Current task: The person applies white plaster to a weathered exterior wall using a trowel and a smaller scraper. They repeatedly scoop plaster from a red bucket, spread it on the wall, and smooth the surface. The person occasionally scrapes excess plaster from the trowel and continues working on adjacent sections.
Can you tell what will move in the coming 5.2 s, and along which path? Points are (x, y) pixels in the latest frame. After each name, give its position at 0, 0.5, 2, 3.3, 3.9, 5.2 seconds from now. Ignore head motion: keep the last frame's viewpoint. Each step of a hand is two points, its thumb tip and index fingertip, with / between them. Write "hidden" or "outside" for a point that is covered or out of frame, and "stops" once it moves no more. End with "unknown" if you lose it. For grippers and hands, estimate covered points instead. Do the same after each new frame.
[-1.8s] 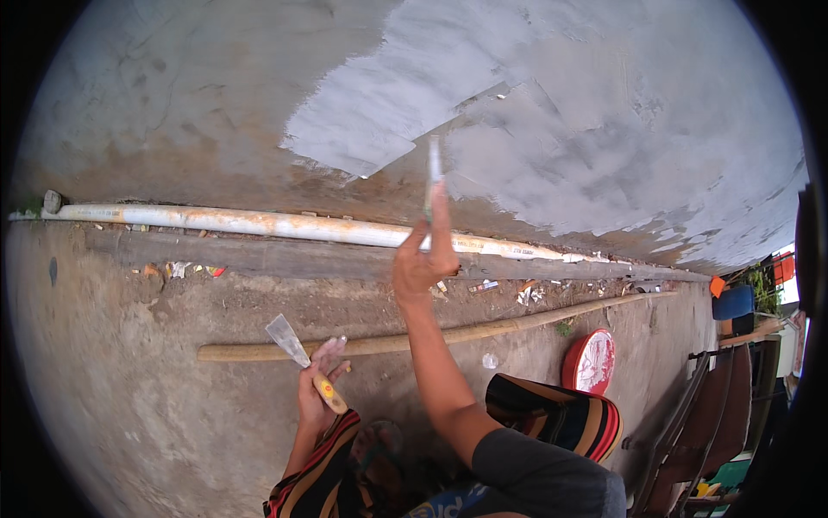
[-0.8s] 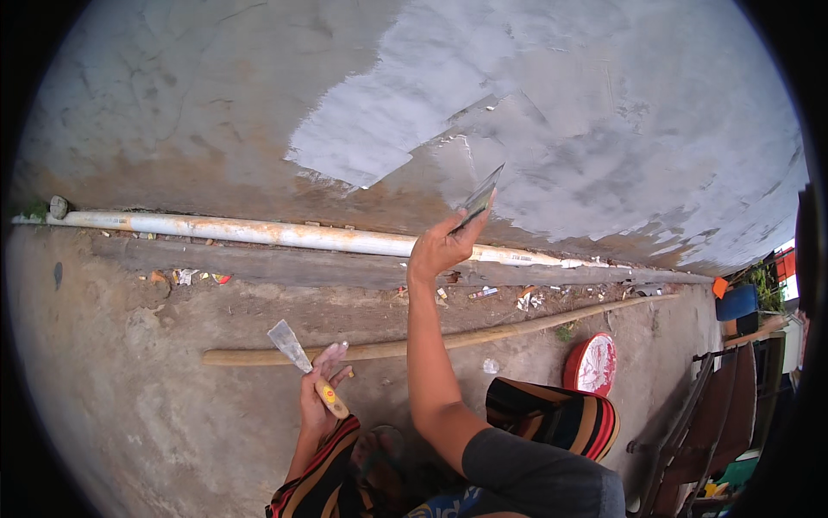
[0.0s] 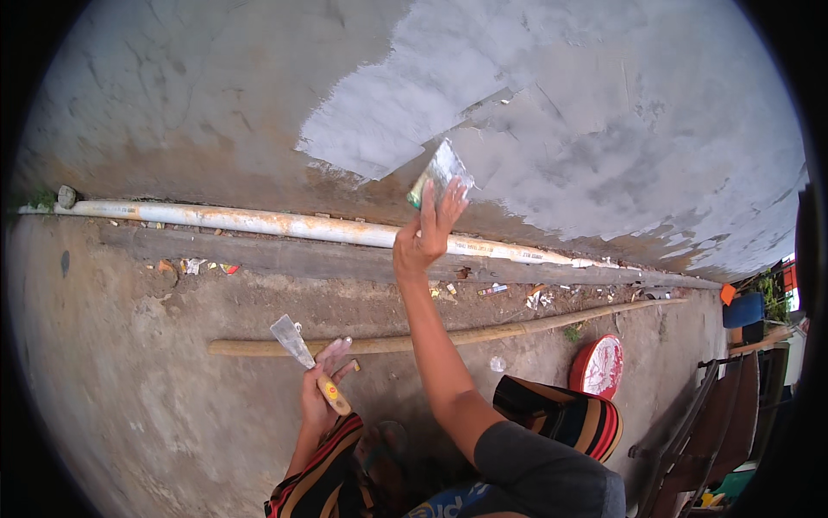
wide flat metal trowel with green grip: (441, 177) (388, 205) (443, 174) (480, 153) (493, 183) (478, 138)
right hand: (422, 208)/(423, 178) (386, 229)/(395, 201) (426, 205)/(439, 166) (454, 182)/(484, 142) (476, 183)/(513, 158) (460, 165)/(460, 127)

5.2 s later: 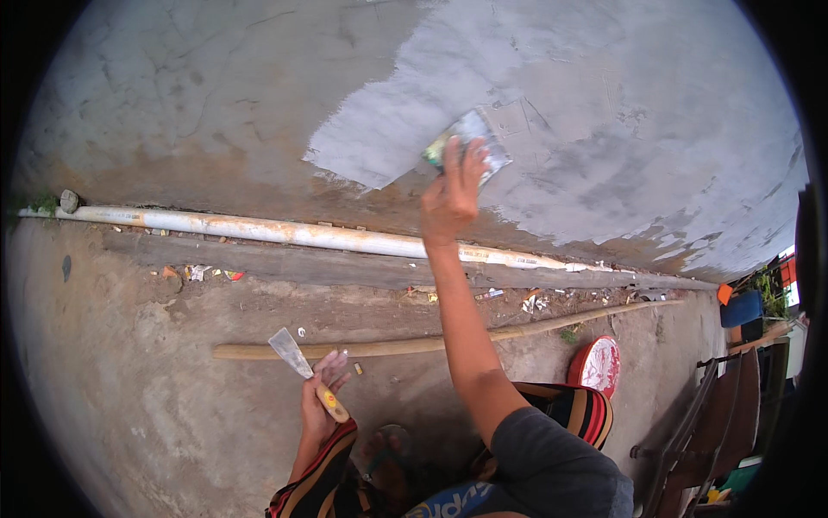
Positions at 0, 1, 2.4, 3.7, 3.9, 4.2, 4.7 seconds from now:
wide flat metal trowel with green grip: (467, 148) (494, 151) (474, 214) (609, 281) (576, 305) (554, 324) (547, 325)
small putty knife with wooden handle: (310, 377) (310, 378) (310, 378) (530, 299) (554, 345) (551, 360) (555, 342)
left hand: (314, 373)/(333, 353) (314, 374)/(334, 355) (314, 375)/(333, 356) (545, 334)/(526, 304) (576, 334)/(556, 313) (554, 334)/(549, 334) (548, 334)/(539, 322)
right hand: (451, 174)/(450, 138) (482, 188)/(477, 153) (464, 241)/(468, 214) (612, 297)/(604, 279) (583, 314)/(570, 305) (559, 344)/(548, 343) (553, 351)/(557, 337)

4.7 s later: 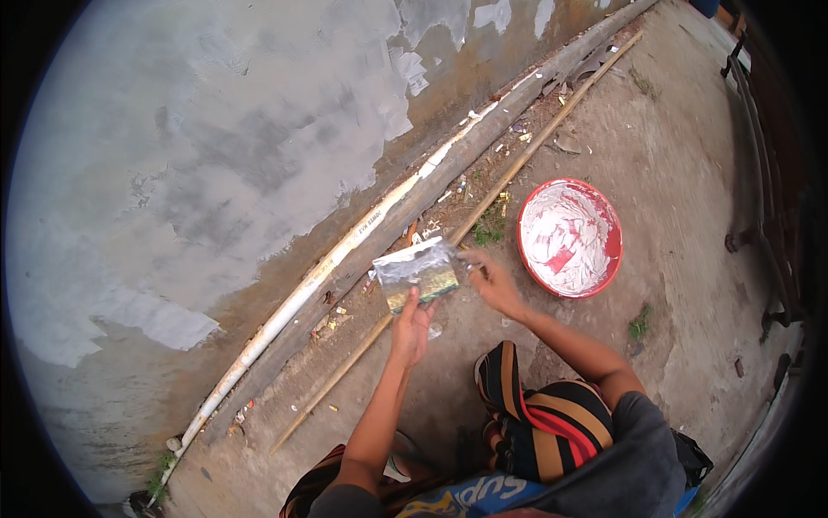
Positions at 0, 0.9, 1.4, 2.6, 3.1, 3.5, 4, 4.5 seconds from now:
wide flat metal trowel with green grip: (417, 273) (390, 272) (401, 276) (415, 285) (391, 282) (361, 275) stops
small putty knife with wooden handle: (466, 264) (488, 252) (479, 251) (442, 241) (477, 256) (448, 286) (436, 293) (435, 296)
left hand: (414, 288)/(416, 272) (390, 286)/(397, 272) (399, 289)/(404, 274) (413, 302)/(407, 300) (387, 312)/(395, 302) (378, 310)/(380, 296) (376, 310)/(378, 294) (372, 311)/(373, 298)
right hand: (470, 276)/(465, 257) (498, 261)/(494, 247) (487, 260)/(482, 248) (457, 255)/(452, 241) (483, 261)/(479, 252) (466, 298)/(454, 285) (459, 306)/(437, 292) (458, 309)/(436, 294)

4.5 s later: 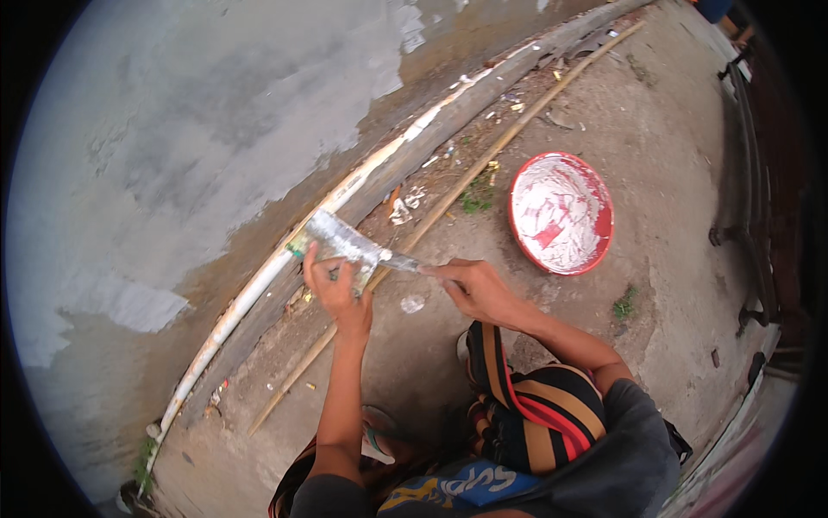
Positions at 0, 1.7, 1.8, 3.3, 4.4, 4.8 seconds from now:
wide flat metal trowel with green grip: (336, 249) (374, 264) (374, 263) (372, 247) (361, 265) (365, 264)
small putty knife with wooden handle: (423, 268) (433, 221) (435, 223) (430, 249) (444, 247) (447, 277)
left hand: (353, 284)/(354, 270) (385, 298)/(391, 289) (382, 297)/(388, 288) (363, 259)/(346, 246) (340, 280)/(340, 276) (352, 267)/(347, 268)
right hand: (447, 283)/(424, 266) (457, 240)/(440, 228) (463, 240)/(446, 228) (439, 241)/(435, 258) (447, 245)/(456, 259) (447, 271)/(449, 287)

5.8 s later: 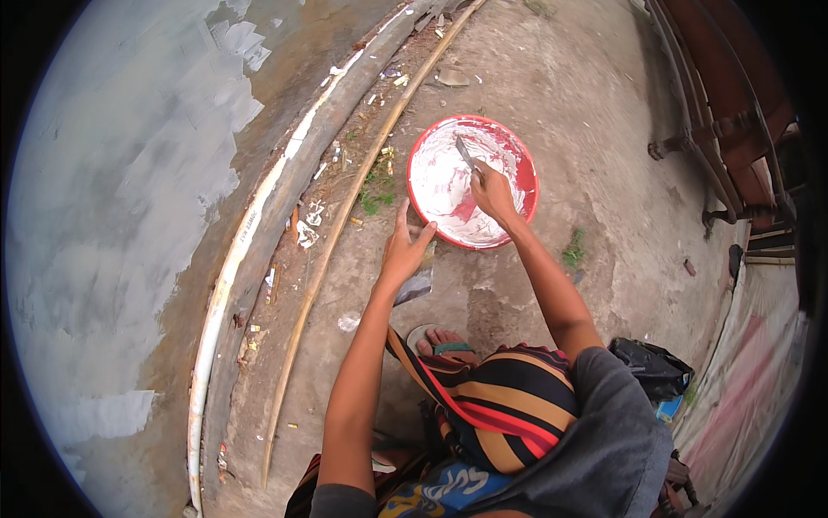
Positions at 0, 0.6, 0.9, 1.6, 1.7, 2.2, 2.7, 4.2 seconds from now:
wide flat metal trowel with green grip: (417, 275) (417, 265) (416, 266) (415, 267) (415, 267) (414, 268) (420, 272) (432, 293)
small putty knife with wooden handle: (471, 163) (469, 185) (474, 173) (458, 192) (458, 195) (463, 200) (471, 174) (518, 196)
red plaster bucket: (472, 181) (471, 181) (476, 190) (476, 190) (475, 189) (474, 189) (479, 191) (492, 204)
left hand: (427, 224)/(403, 202) (430, 216)/(406, 191) (424, 216)/(404, 190) (427, 217)/(408, 194) (426, 215)/(407, 193) (426, 216)/(406, 193) (431, 219)/(410, 195) (441, 236)/(426, 204)
right hand: (476, 178)/(473, 162) (461, 189)/(447, 173) (482, 182)/(469, 166) (462, 201)/(452, 183) (467, 203)/(450, 187) (470, 206)/(448, 192) (483, 185)/(469, 176) (521, 206)/(513, 193)

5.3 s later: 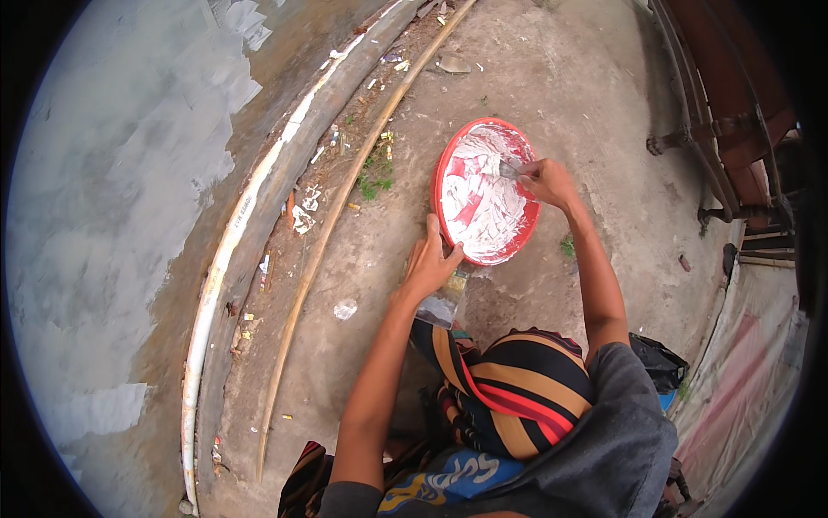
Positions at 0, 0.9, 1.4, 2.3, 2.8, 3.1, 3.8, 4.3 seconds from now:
wide flat metal trowel with green grip: (442, 300) (443, 299) (444, 302) (444, 302) (436, 297) (428, 288) stops
small putty knife with wooden handle: (520, 172) (494, 175) (512, 161) (516, 179) (508, 190) (515, 194) (477, 203) (517, 195)
left hand: (462, 244)/(434, 217) (466, 242)/(435, 210) (467, 243)/(445, 216) (466, 243)/(443, 213) (458, 240)/(430, 210) (447, 232)/(430, 208) stops
right hand: (528, 180)/(520, 169) (513, 179)/(500, 170) (517, 171)/(505, 158) (523, 190)/(518, 181) (514, 196)/(510, 189) (522, 197)/(518, 191) (481, 208)/(475, 200) (522, 196)/(518, 192)

